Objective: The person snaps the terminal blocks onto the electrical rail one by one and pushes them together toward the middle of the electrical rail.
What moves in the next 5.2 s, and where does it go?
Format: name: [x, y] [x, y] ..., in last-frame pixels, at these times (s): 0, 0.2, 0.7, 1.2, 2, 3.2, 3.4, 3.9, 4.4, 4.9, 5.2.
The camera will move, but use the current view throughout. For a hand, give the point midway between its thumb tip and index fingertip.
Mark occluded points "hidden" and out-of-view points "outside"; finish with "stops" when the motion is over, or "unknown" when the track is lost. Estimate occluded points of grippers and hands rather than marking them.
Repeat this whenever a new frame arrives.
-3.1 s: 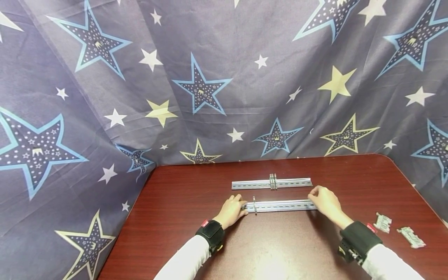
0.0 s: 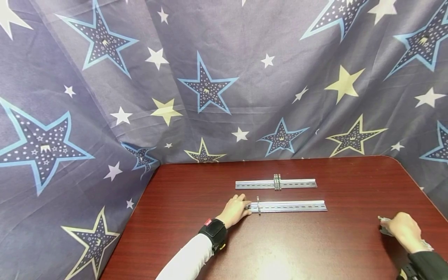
gray terminal block: [386, 225] [383, 224] [380, 223] [378, 222] [370, 220] [322, 204] [314, 203] [297, 198] [284, 201] [276, 205] [274, 206]
right hand: [377, 224] [374, 223] [369, 221] [369, 219] [360, 215] [314, 201] [308, 199] [291, 195] [277, 197] [270, 201] [267, 202]

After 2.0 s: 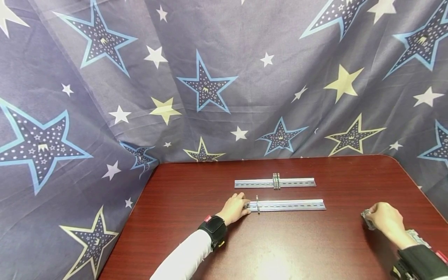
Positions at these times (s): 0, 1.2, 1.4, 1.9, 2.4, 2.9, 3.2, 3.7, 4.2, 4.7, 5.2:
gray terminal block: [368, 219] [321, 203] [313, 202] [296, 197] [283, 200] [275, 204] [273, 205] stops
right hand: [358, 214] [313, 200] [307, 198] [290, 194] [276, 197] [269, 200] [266, 201] [266, 201] [264, 199] [262, 197] [262, 193]

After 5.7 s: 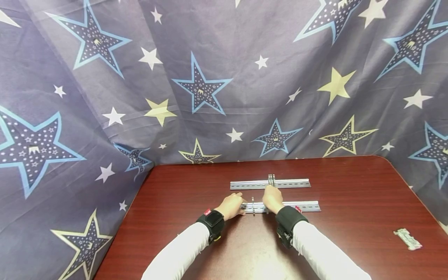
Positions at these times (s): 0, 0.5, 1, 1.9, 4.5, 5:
right hand: [258, 194] [259, 198] [267, 196] [306, 194] unknown

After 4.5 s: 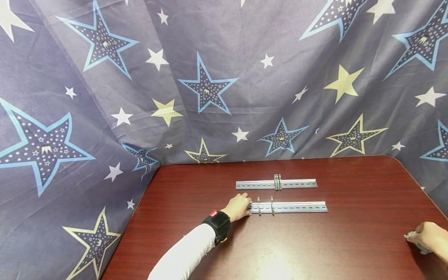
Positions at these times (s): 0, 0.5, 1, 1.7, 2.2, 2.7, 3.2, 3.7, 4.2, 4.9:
gray terminal block: hidden hidden hidden [372, 219] [370, 219] [361, 216] [344, 208] [325, 204] [311, 202] [295, 204]

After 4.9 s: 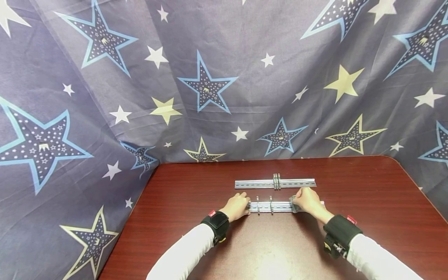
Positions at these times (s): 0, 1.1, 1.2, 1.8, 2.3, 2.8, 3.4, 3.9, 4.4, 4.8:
gray terminal block: [294, 204] [283, 206] stops
right hand: [287, 200] [276, 201] [276, 201] [275, 200] [274, 199] [274, 196] [275, 195] [272, 199] [284, 193] [291, 194]

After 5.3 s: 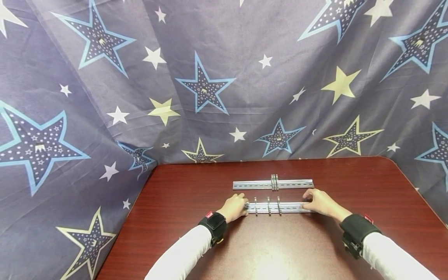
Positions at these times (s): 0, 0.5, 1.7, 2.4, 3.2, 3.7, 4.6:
gray terminal block: [255, 206] [255, 206] [255, 206] hidden hidden hidden [273, 206]
left hand: [239, 208] [239, 208] [242, 197] [265, 196] [271, 201] stops

